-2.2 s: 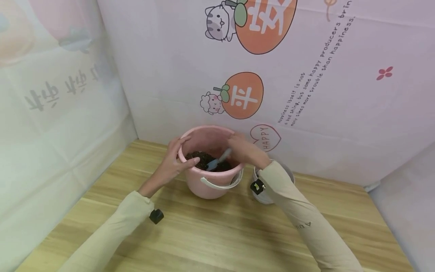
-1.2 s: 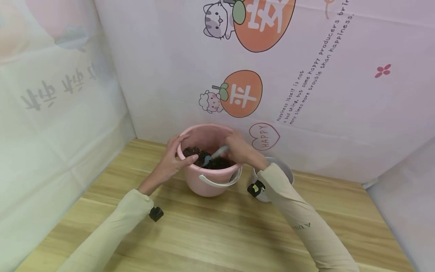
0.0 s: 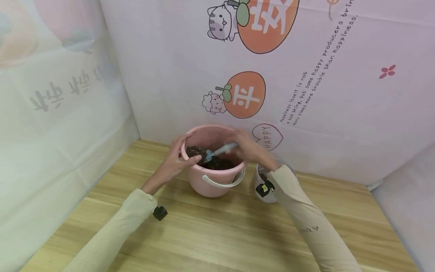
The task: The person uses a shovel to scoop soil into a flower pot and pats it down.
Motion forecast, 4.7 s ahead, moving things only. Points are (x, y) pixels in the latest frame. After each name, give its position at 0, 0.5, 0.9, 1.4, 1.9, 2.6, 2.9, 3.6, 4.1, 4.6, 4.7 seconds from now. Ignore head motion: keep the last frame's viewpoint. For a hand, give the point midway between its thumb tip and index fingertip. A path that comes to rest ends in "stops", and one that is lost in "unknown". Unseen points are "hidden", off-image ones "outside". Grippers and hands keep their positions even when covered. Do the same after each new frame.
small blue garden shovel: (215, 153) (221, 149) (223, 146) (229, 146) (232, 145) (237, 145) (240, 146) (246, 145) (255, 145) (269, 146) (272, 147)
right hand: (230, 152) (239, 148) (241, 146) (248, 146) (250, 146) (254, 147) (258, 147) (262, 147) (271, 147) (288, 150) (291, 151)

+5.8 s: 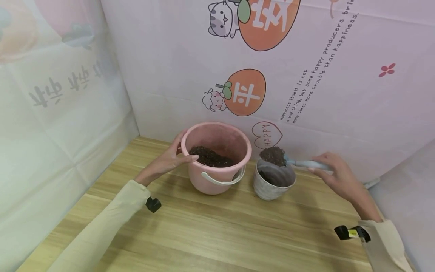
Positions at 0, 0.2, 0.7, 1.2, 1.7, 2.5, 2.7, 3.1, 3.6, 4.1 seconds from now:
small blue garden shovel: (293, 162) (296, 166) (296, 171) (297, 173) (297, 172) (299, 169) (299, 169) (298, 169) (300, 163) (299, 157)
right hand: (313, 166) (315, 170) (316, 175) (317, 176) (316, 172) (321, 170) (319, 171) (319, 171) (322, 166) (323, 161)

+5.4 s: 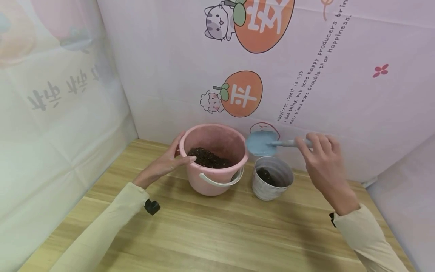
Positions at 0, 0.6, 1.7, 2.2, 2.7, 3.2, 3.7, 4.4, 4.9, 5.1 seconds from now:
small blue garden shovel: (279, 143) (266, 142) (245, 145) (237, 148) (237, 151) (227, 154) (223, 155) (216, 154) stops
right hand: (309, 142) (294, 141) (259, 138) (248, 139) (244, 146) (233, 149) (232, 148) (223, 154) stops

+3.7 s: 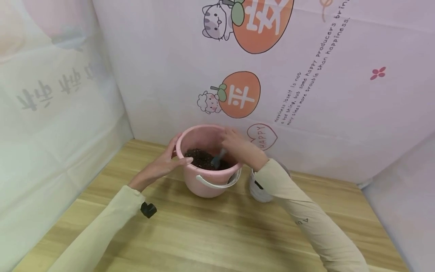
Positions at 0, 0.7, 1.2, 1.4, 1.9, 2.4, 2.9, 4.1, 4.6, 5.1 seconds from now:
small blue garden shovel: (220, 156) (213, 155) (213, 155) (213, 156) (212, 155) (210, 153) (209, 153) (216, 146) (219, 146) (223, 144)
right hand: (229, 149) (220, 155) (220, 156) (220, 156) (219, 155) (218, 153) (217, 152) (231, 143) (236, 142) (239, 141)

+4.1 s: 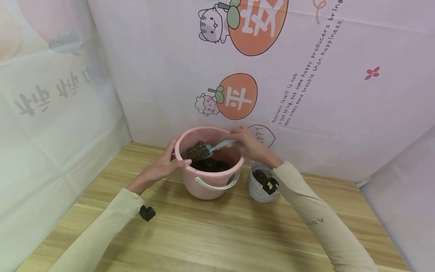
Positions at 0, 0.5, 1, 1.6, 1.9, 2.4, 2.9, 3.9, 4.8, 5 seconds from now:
small blue garden shovel: (215, 147) (218, 147) (221, 145) (224, 145) (226, 144) (231, 144) (235, 143) (246, 141) (269, 147) (276, 150)
right hand: (229, 144) (234, 143) (237, 142) (241, 142) (242, 142) (248, 142) (252, 143) (264, 141) (287, 148) (294, 151)

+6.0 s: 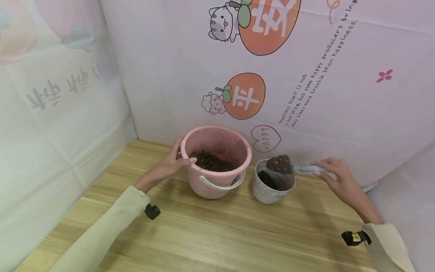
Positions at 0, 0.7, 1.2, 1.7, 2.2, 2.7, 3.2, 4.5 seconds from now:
small blue garden shovel: (299, 168) (299, 171) (298, 170) (299, 169) (299, 166) (297, 161) (289, 151) (265, 148)
right hand: (317, 170) (316, 169) (319, 170) (320, 169) (319, 166) (318, 161) (310, 153) (284, 146)

